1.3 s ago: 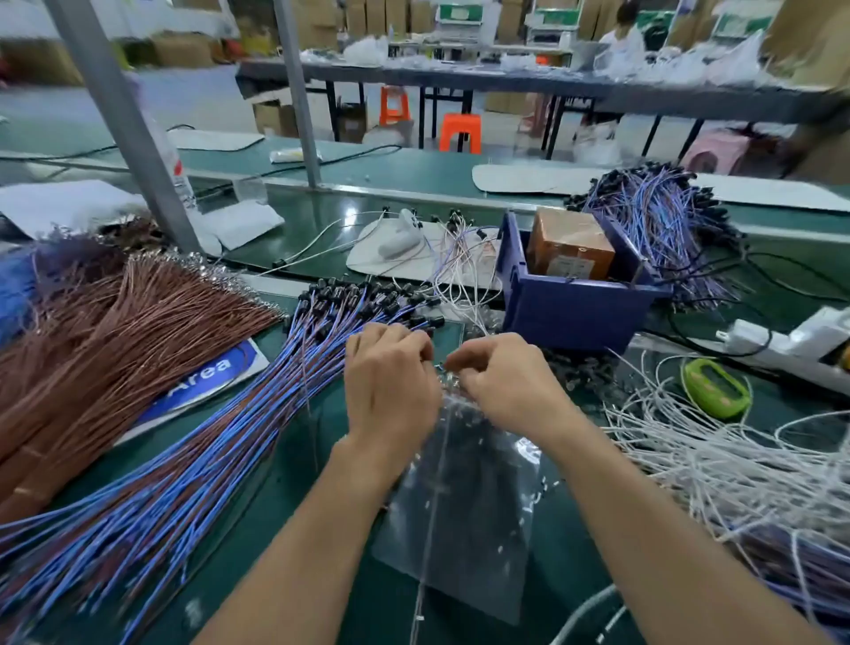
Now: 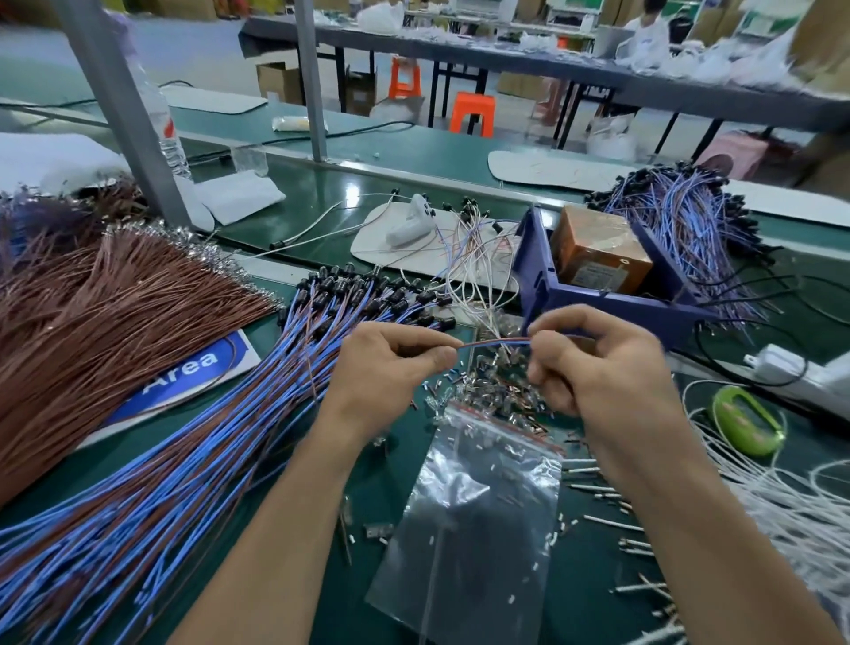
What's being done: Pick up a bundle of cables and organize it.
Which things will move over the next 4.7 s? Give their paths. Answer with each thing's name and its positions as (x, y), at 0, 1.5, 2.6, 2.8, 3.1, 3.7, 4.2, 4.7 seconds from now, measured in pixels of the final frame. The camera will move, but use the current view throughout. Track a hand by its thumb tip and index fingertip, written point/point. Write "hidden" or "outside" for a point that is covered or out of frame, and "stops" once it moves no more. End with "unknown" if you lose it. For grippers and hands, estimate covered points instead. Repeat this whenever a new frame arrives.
blue and brown cable with black lamp socket: (494, 343) (523, 406) (595, 618) (584, 596) (581, 598) (524, 511) (558, 506) (629, 493)
left hand: (456, 352)/(462, 337) (478, 354)/(484, 363) (516, 377)/(515, 380) (518, 402)/(528, 381) (565, 422)/(571, 409) (478, 355)/(506, 372) (478, 370)/(504, 354) (641, 353)/(643, 345)
right hand: (526, 345)/(525, 337) (689, 383)/(684, 407) (547, 445)/(569, 451) (562, 427)/(580, 434) (548, 426)/(552, 430) (625, 390)/(598, 394) (656, 407)/(647, 379) (630, 374)/(630, 375)

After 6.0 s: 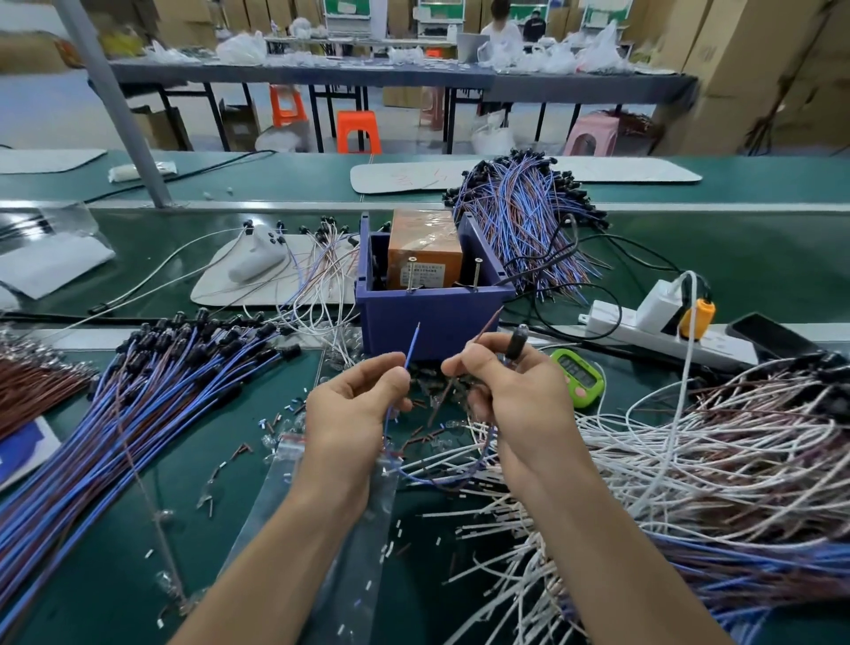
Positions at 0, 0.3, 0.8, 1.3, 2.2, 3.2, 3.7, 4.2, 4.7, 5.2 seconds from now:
blue and brown cable with black lamp socket: (441, 481) (432, 472) (443, 427) (442, 426) (444, 434) (444, 434) (443, 445) (424, 417) (394, 413) (548, 465)
left hand: (403, 374)/(407, 364) (381, 351)/(389, 361) (386, 317)/(397, 329) (386, 315)/(396, 331) (397, 318)/(406, 332) (398, 321)/(410, 336) (447, 339)/(456, 342) (296, 330)/(303, 332) (272, 332)/(274, 332) (457, 384)/(467, 381)
right hand: (464, 351)/(469, 351) (476, 342)/(480, 345) (504, 314)/(510, 321) (500, 316)/(505, 327) (498, 320)/(502, 326) (497, 314)/(499, 322) (449, 345)/(449, 350) (493, 323)/(465, 346) (465, 341)/(455, 364) (652, 336)/(615, 351)

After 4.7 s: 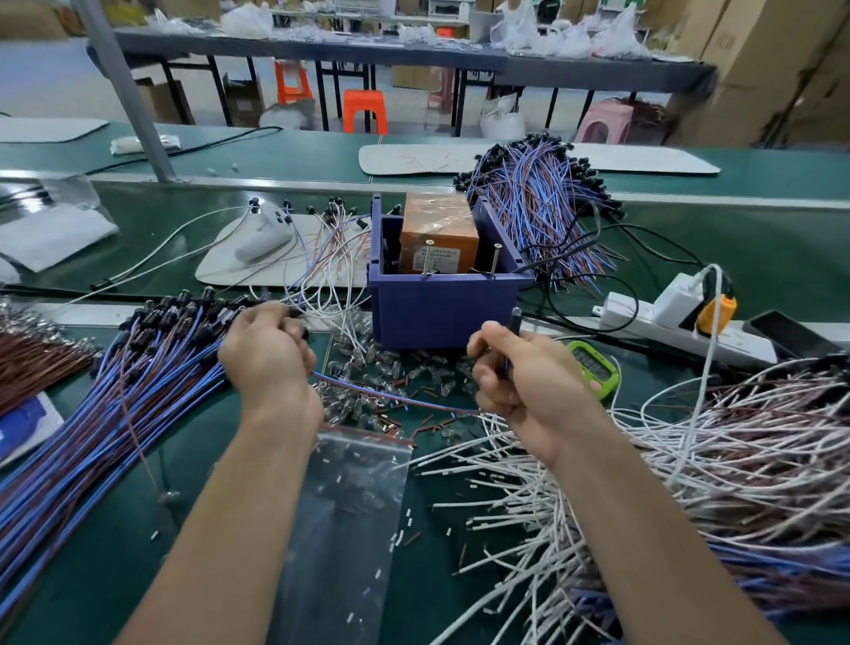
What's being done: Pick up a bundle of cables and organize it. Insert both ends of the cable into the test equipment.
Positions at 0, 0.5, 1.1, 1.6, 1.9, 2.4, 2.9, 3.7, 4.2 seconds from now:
blue and brown cable with black lamp socket: (405, 402) (568, 461) (839, 574) (824, 585) hidden hidden hidden hidden hidden
left hand: (281, 314)/(283, 314) (475, 374)/(486, 371) (695, 542)/(707, 545) (707, 568)/(688, 557) (654, 504)/(651, 530) (317, 572)/(321, 585) (199, 525)/(196, 522) (148, 442)/(144, 396) (153, 428)/(158, 417)
right hand: (481, 330)/(470, 353) (683, 331)/(643, 345) outside outside (716, 515)/(714, 524) (421, 564)/(420, 586) (249, 543)/(238, 557) (241, 391)/(210, 387) (240, 334)/(225, 347)

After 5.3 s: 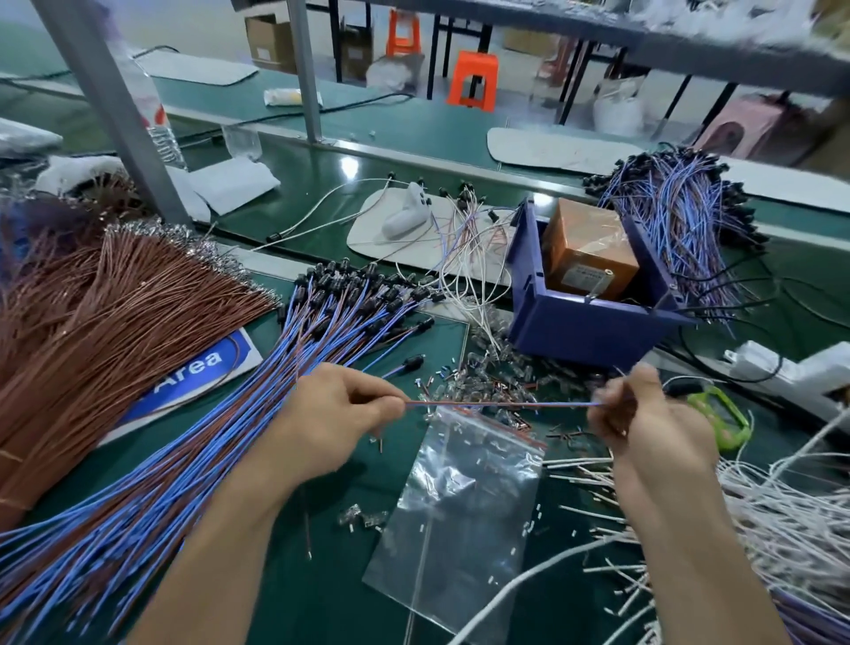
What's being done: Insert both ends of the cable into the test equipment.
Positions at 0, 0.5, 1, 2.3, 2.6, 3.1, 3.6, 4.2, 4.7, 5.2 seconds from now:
blue and brown cable with black lamp socket: (491, 403) (511, 540) (534, 596) (539, 602) (533, 598) (524, 593) (514, 571) (551, 500) (588, 468) (605, 441)
left hand: (403, 402)/(414, 400) (453, 433)/(442, 409) (452, 418)/(462, 419) (486, 433)/(475, 397) (474, 424)/(475, 421) (467, 409)/(467, 402) (490, 418)/(495, 410) (562, 376)/(569, 364) (589, 361)/(605, 359) (602, 347)/(613, 349)
right hand: (636, 365)/(617, 394) (497, 433)/(490, 419) (474, 446)/(473, 456) (480, 438)/(471, 443) (476, 431)/(464, 440) (470, 434)/(464, 441) (487, 419)/(476, 426) (545, 395)/(549, 388) (600, 384)/(612, 372) (666, 349)/(672, 357)

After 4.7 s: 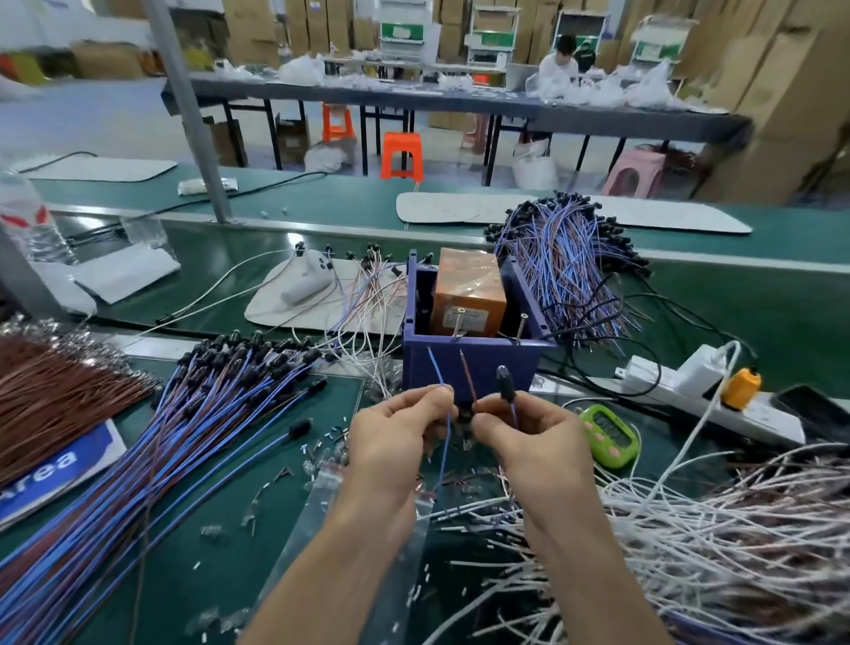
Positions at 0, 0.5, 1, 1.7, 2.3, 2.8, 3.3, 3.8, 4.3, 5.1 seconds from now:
blue and brown cable with black lamp socket: (458, 512) (480, 479) (488, 455) (499, 467) (501, 466) (502, 468) (499, 469) (497, 470) (497, 471) (478, 493)
left hand: (453, 398)/(460, 394) (467, 383)/(474, 383) (439, 347)/(461, 352) (443, 358)/(453, 384) (447, 353)/(471, 364) (458, 354)/(480, 361) (458, 355)/(478, 362) (453, 356)/(464, 379) (453, 358)/(463, 380) (499, 360)/(503, 359)
right hand: (467, 420)/(469, 406) (527, 375)/(530, 382) (509, 383)/(520, 396) (543, 375)/(543, 388) (553, 372)/(552, 389) (550, 373)/(550, 390) (543, 367)/(542, 379) (537, 372)/(538, 382) (538, 372)/(539, 383) (488, 422)/(497, 433)

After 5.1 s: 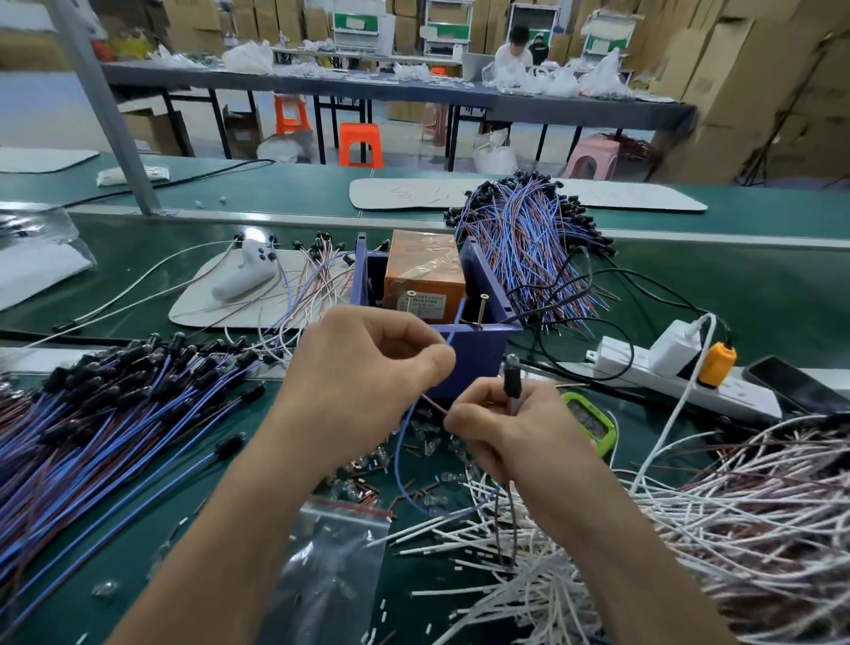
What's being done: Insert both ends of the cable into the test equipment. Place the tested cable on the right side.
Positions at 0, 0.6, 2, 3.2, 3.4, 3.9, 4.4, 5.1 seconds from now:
blue and brown cable with black lamp socket: (436, 513) (386, 610) (470, 547) (474, 571) (469, 562) (466, 560) (465, 568) (471, 568)
left hand: (454, 349)/(459, 349) (461, 426)/(462, 420) (456, 355)/(425, 421) (409, 361)/(369, 404) (438, 353)/(373, 407) (459, 364)/(447, 433) (445, 357)/(408, 427) (410, 414)/(419, 406)
right hand: (447, 424)/(457, 437) (431, 444)/(434, 466) (449, 384)/(439, 440) (407, 415)/(409, 457) (428, 397)/(424, 437) (442, 390)/(430, 441) (432, 391)/(427, 446) (458, 388)/(455, 443)

